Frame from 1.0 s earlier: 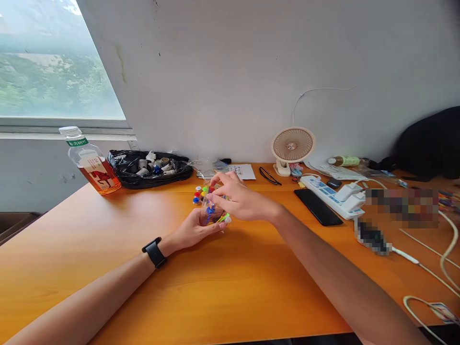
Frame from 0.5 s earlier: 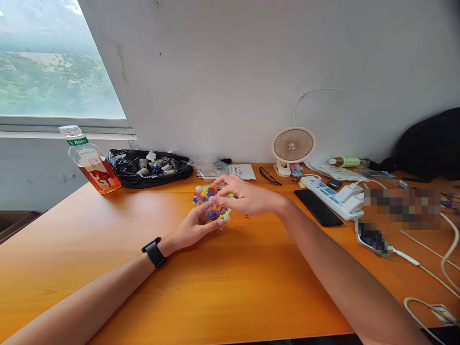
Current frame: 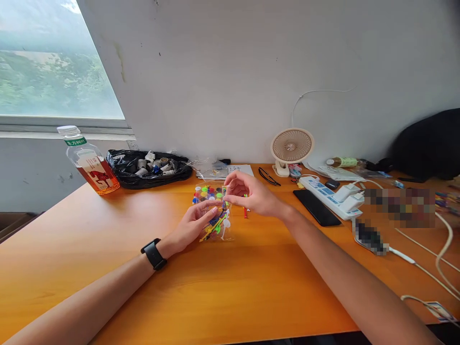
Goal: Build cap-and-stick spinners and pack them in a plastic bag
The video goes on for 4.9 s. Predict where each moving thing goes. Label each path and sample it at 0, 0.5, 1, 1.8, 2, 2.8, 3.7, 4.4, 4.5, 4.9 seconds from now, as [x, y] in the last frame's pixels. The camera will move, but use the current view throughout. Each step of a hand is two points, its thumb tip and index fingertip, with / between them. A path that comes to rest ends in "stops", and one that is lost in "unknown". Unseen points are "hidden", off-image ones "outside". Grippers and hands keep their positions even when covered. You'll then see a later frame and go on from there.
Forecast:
clear plastic bag of colorful spinners: [217, 222] [217, 232] [225, 240] [226, 238] [227, 240] [227, 256] [228, 237] [229, 251] [228, 251] [226, 243]
left hand: [220, 209]/[226, 204] [217, 206]/[221, 204] [220, 211]/[221, 204] [212, 204]/[215, 205] [218, 211]/[216, 204] [227, 220]/[226, 222] [214, 213]/[215, 213] [226, 222]/[227, 216] [227, 224]/[228, 222] [219, 219]/[212, 217]
right hand: [225, 203]/[227, 194] [231, 228]/[230, 219] [238, 212]/[237, 209] [245, 209]/[239, 211] [244, 207]/[240, 206] [233, 218]/[232, 221] [243, 212]/[237, 211] [229, 223]/[229, 224] [230, 224]/[229, 224] [239, 216]/[235, 216]

